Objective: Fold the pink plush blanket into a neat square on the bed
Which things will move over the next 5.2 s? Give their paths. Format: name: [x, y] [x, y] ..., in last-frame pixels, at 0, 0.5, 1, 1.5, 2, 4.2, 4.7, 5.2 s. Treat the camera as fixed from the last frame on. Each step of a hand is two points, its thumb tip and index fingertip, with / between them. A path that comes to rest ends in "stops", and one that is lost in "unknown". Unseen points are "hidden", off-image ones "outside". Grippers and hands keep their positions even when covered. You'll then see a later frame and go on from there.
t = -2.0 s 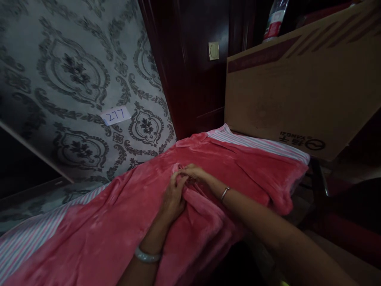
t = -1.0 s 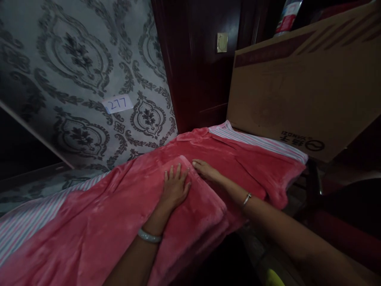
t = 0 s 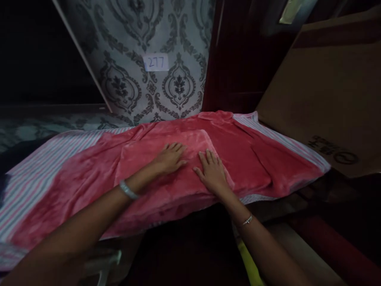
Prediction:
left hand: [184, 161]/[185, 148] [149, 181]/[149, 166] [174, 202]/[184, 181] [169, 207]/[180, 186] [168, 145]/[162, 136] [136, 156]/[130, 153] unknown
right hand: [193, 167]/[199, 153] [197, 168]/[199, 156] [197, 177]/[196, 162] [200, 179]/[196, 166] [179, 135]/[181, 129] [197, 137]/[201, 138] [198, 137]/[202, 140] [209, 148]/[205, 152]

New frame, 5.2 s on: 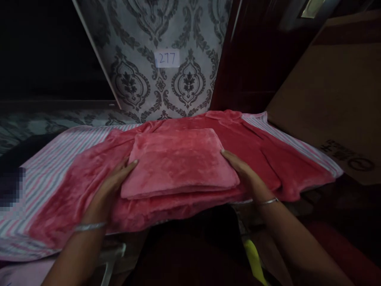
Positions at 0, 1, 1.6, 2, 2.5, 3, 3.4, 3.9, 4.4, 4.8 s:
right hand: [219, 148]/[213, 152] [221, 146]/[224, 138] [194, 136]/[196, 136] [194, 138]/[197, 136] [195, 137]/[196, 135] [195, 137]/[196, 135] [192, 135]/[194, 131] [173, 146]/[172, 138] [174, 146]/[173, 136] [190, 170]/[185, 160]

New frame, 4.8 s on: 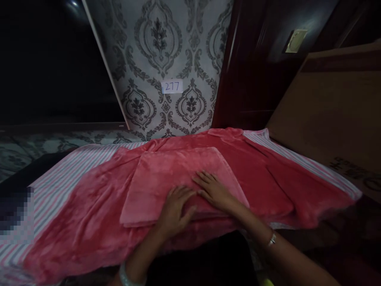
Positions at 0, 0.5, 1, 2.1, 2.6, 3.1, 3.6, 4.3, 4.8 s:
left hand: [194, 205]/[197, 190] [220, 163]/[217, 151] [220, 165]/[218, 155] [186, 161]/[187, 153] [187, 163]/[188, 154] [184, 163]/[185, 154] [164, 165]/[165, 157] [163, 165]/[164, 156] [189, 161]/[189, 152]
right hand: [196, 190]/[191, 179] [205, 198]/[203, 181] [205, 201]/[203, 183] [172, 209]/[167, 190] [175, 211]/[169, 193] [176, 209]/[169, 192] [142, 225]/[134, 208] [142, 225]/[135, 207] [187, 201]/[182, 188]

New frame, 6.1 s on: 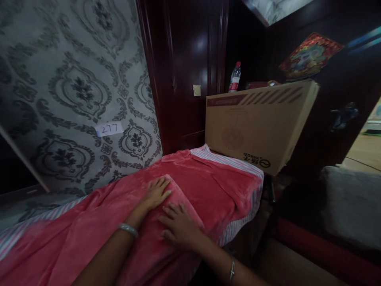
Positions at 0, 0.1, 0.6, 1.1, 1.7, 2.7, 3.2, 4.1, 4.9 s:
left hand: [168, 191]/[168, 181] [173, 190]/[172, 181] [178, 194]/[177, 186] [178, 194]/[178, 185] [135, 235]/[132, 215] outside/[87, 274] outside [109, 216]/[105, 216] [133, 205]/[129, 197]
right hand: [159, 235]/[155, 219] [164, 230]/[161, 215] [172, 234]/[169, 216] [174, 233]/[169, 217] [167, 225]/[163, 210] [171, 233]/[165, 218] [178, 231]/[173, 217] [153, 195]/[156, 191] [153, 195]/[155, 190]

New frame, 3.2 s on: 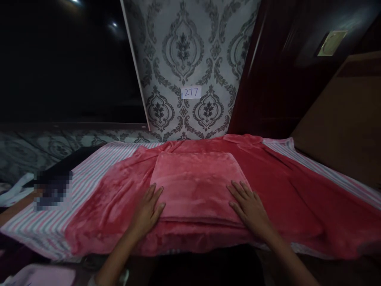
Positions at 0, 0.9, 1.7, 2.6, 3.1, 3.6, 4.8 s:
left hand: [161, 202]/[161, 189] [178, 159]/[174, 158] [196, 160]/[192, 153] [199, 166]/[197, 160] [183, 164]/[181, 157] [171, 168]/[170, 160] [235, 171]/[227, 162]
right hand: [230, 201]/[226, 188] [212, 161]/[213, 159] [212, 161]/[213, 157] [201, 167]/[200, 160] [209, 167]/[208, 160] [225, 172]/[225, 162] [240, 181]/[234, 172]

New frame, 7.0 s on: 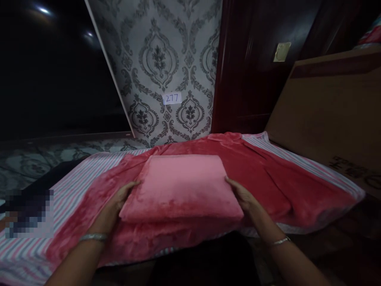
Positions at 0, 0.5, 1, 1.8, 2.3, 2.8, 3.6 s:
folded pink plush blanket: [183, 188] [185, 178] [184, 185] [186, 189] stops
right hand: [224, 182]/[217, 184] [221, 169]/[218, 164] [224, 175]/[222, 171] [181, 168]/[178, 161] [183, 165]/[180, 158] [172, 168]/[170, 160] [156, 166]/[154, 162]

